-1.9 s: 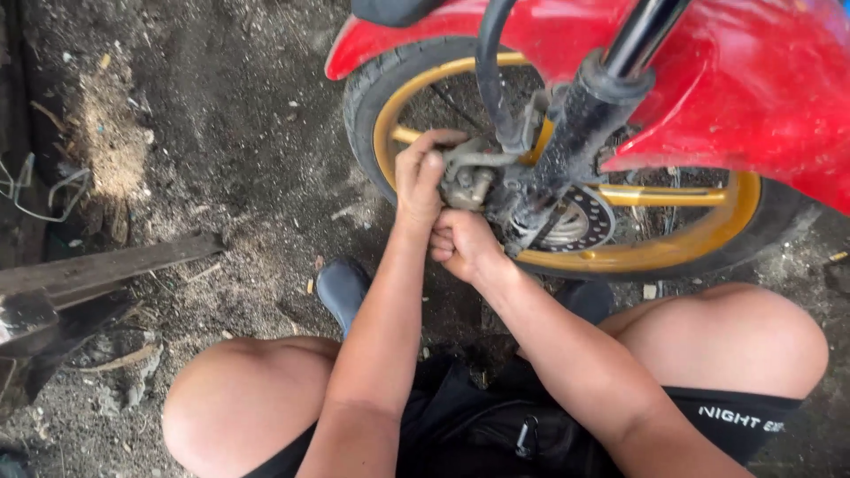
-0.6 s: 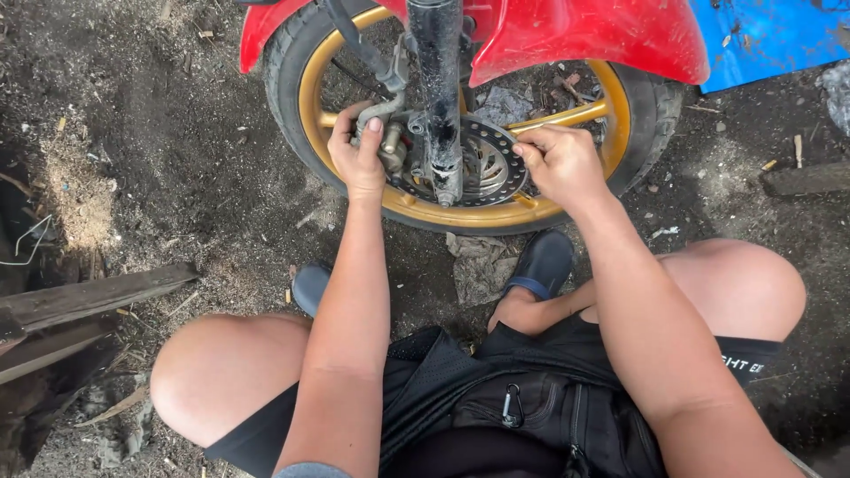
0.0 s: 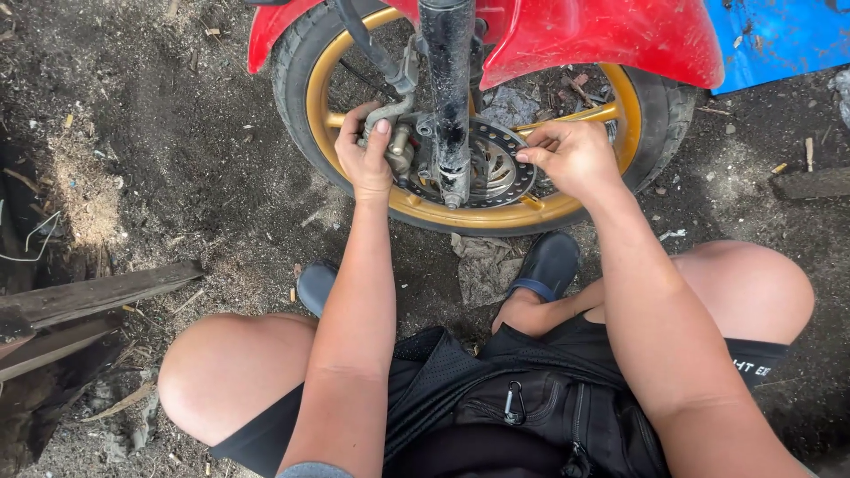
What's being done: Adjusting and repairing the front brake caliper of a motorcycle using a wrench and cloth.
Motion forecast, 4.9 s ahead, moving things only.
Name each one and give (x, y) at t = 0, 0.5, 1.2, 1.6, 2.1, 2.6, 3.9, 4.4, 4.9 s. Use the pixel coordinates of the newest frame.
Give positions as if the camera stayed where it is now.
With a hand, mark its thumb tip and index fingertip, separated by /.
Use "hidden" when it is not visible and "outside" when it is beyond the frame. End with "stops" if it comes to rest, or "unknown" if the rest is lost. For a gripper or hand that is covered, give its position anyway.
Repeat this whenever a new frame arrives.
grey metal brake caliper: (397, 143) (396, 142) (408, 146) (405, 148) (399, 141) (398, 141) (379, 114) (406, 147) (402, 146)
left hand: (387, 120)/(378, 102) (393, 126)/(384, 97) (409, 121)/(401, 100) (403, 124)/(395, 105) (345, 119)/(386, 101) (349, 111)/(383, 102) (340, 108)/(373, 96) (325, 145)/(360, 125) (361, 102)/(386, 99)
right hand: (524, 157)/(529, 145) (487, 186)/(489, 193) (386, 189)/(406, 191) (385, 196)/(404, 194) (381, 220)/(388, 200) (376, 202)/(395, 196) (307, 160)/(333, 158) (413, 271)/(419, 262) (387, 213)/(397, 202)

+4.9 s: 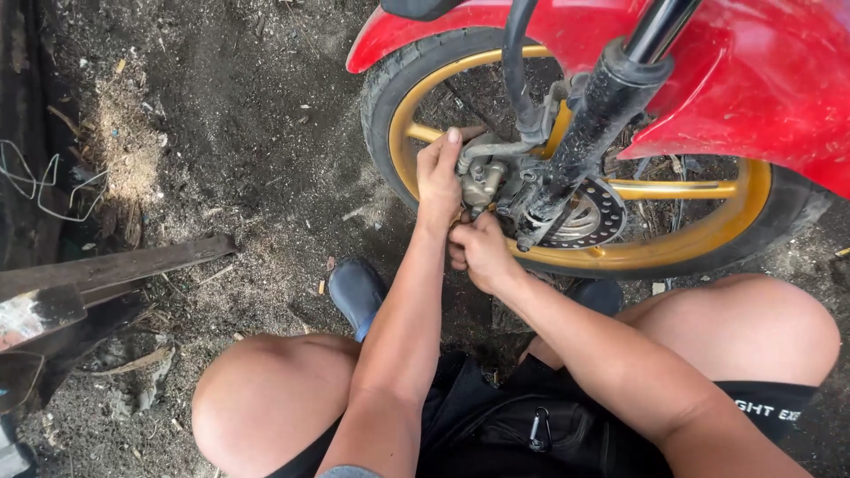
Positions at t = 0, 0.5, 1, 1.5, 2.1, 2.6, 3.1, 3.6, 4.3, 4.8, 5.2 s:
grey metal brake caliper: (483, 177) (486, 181) (483, 187) (496, 177) (500, 163) (497, 172) (490, 163) (457, 168) (468, 150) (474, 166) (474, 137)
left hand: (458, 129)/(481, 127) (458, 131)/(484, 131) (463, 120)/(477, 140) (506, 193)/(500, 136) (509, 180)/(509, 131) (510, 190)/(509, 145) (499, 175)/(498, 120) (496, 204)/(459, 134) (497, 184)/(464, 132) (490, 182)/(459, 131) (495, 170)/(468, 126)
right hand: (448, 239)/(461, 229) (456, 240)/(457, 239) (458, 244)/(459, 234) (441, 192)/(449, 198) (442, 199)/(455, 199) (428, 196)/(439, 196) (432, 252)/(450, 252) (428, 214)/(461, 209) (417, 198)/(447, 196) (449, 236)/(458, 230) (411, 191)/(440, 189)

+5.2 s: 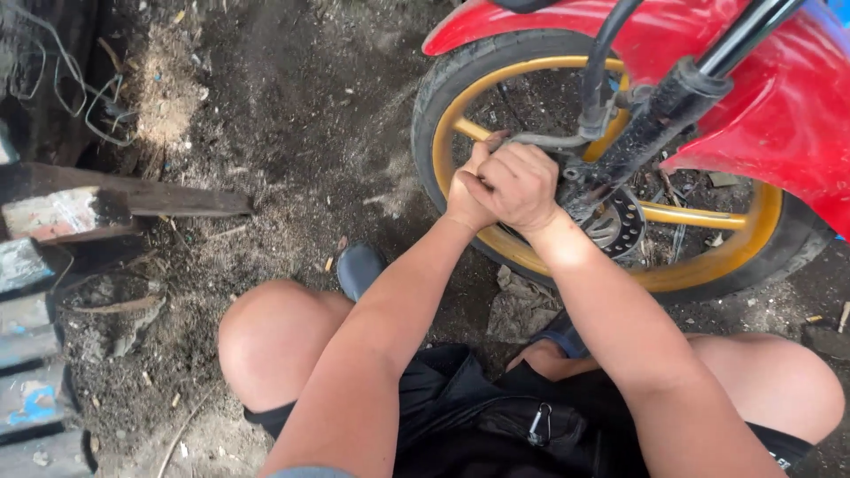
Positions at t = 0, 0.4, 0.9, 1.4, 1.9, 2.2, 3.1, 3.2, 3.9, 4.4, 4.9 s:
beige cloth with red stripes: outside outside outside outside outside (531, 272) (572, 282) (596, 284) (545, 250) (474, 178) (478, 183)
grey metal brake caliper: (521, 143) (528, 152) (521, 179) (521, 179) (521, 179) (519, 177) (515, 172) (516, 173) (527, 168) hidden hidden
left hand: (524, 183)/(507, 138) (533, 190)/(511, 144) (489, 200)/(465, 154) outside outside (514, 303)/(493, 257) (492, 180)/(481, 158) (494, 167)/(494, 142) (496, 132)/(522, 138) (505, 131)/(522, 133) (507, 134)/(525, 140)
right hand: (464, 176)/(488, 181) (476, 169)/(496, 182) (531, 198)/(540, 203) (526, 218)/(539, 214) (484, 250)/(476, 234) (564, 180)/(509, 146) (577, 313)/(589, 279) (587, 322)/(605, 288) (513, 291)/(546, 233) (457, 216)/(479, 190) (463, 198)/(486, 175)

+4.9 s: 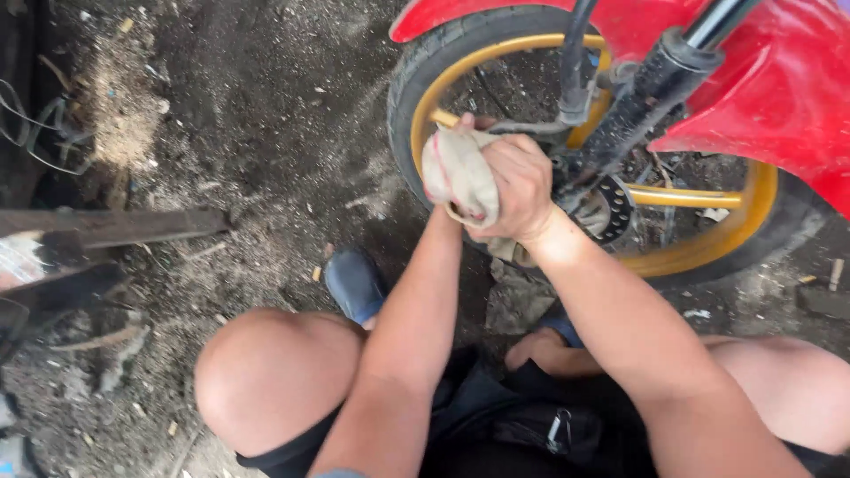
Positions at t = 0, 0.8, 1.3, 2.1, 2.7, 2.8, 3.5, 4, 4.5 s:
beige cloth with red stripes: (461, 175) (442, 215) (479, 250) (448, 217) (452, 234) (465, 290) (460, 249) (458, 249) (455, 270)
grey metal brake caliper: hidden (505, 155) (502, 161) (509, 159) (512, 155) (516, 157) (520, 152) (515, 151) (516, 170)
left hand: (487, 121)/(507, 126) (480, 109)/(511, 115) (497, 117)/(497, 111) (507, 140)/(503, 116) (515, 175)/(516, 120) (523, 177)/(522, 120) (488, 96)/(518, 120) (476, 95)/(507, 116) (467, 117)/(453, 126)
right hand: (446, 197)/(469, 169) (417, 240)/(429, 211) (468, 259)/(483, 232) (435, 255)/(452, 217) (442, 260)/(450, 245) (458, 262)/(460, 249) (451, 211)/(454, 212) (449, 210)/(443, 210) (442, 239)/(441, 217)

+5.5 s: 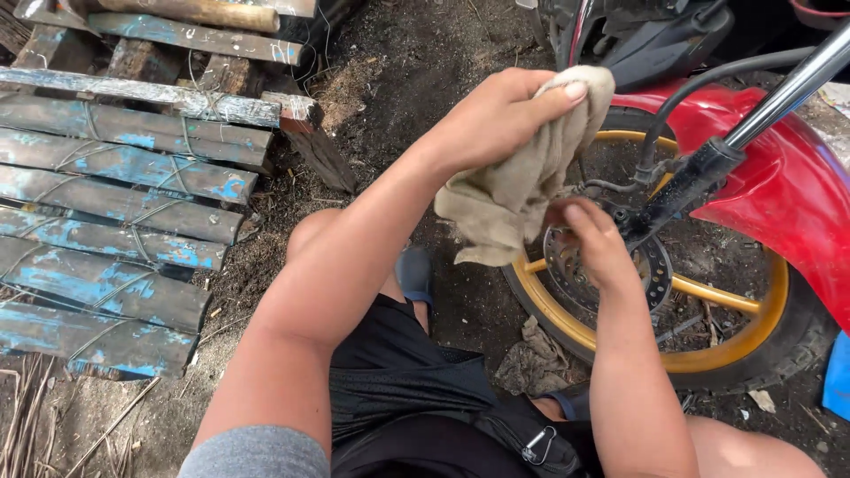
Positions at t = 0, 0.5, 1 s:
beige cloth with red stripes: (521, 175) (540, 166) (502, 190)
left hand: (581, 92)/(575, 126) (635, 98)/(555, 122) unknown
right hand: (561, 216)/(546, 212) (554, 219)/(597, 177) (506, 245)/(491, 216)

